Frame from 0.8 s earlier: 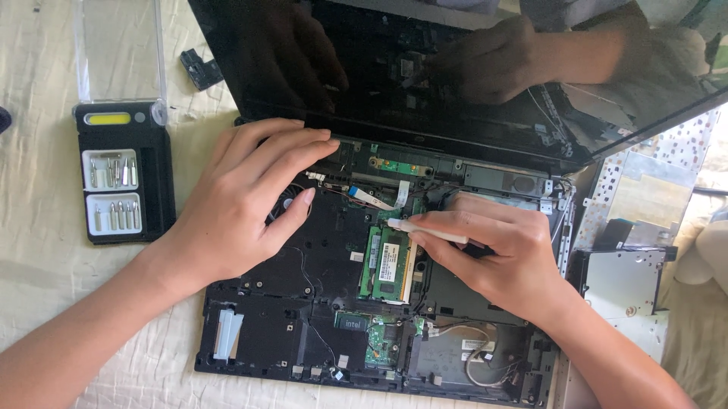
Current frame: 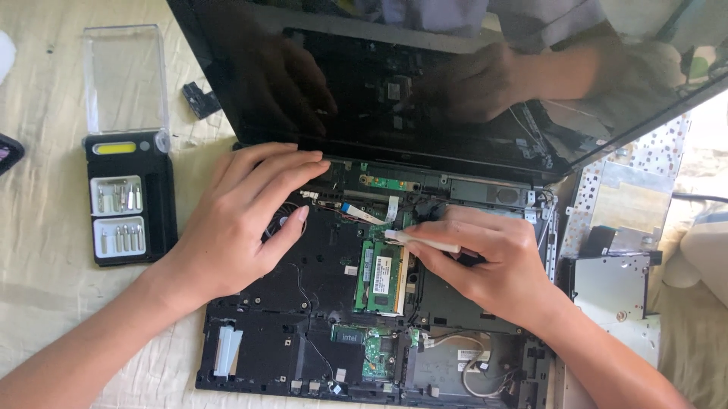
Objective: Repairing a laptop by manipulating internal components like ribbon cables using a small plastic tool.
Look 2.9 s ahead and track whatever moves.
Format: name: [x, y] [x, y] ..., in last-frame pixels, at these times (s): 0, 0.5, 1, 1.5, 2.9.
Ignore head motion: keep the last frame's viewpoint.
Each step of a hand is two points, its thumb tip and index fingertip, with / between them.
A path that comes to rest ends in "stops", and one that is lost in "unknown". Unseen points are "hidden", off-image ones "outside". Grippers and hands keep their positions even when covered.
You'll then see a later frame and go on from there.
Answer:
small white plastic tool: [423, 242] [425, 243] [428, 242] [430, 241] [453, 191]
left hand: [309, 207]/[324, 165] [308, 207]/[324, 167] [306, 206]/[324, 167] [308, 206]/[326, 167] [327, 250]/[351, 209]
right hand: [411, 249]/[408, 235] [415, 247]/[410, 239] [416, 246]/[413, 240] [419, 242]/[417, 237] [440, 193]/[453, 182]

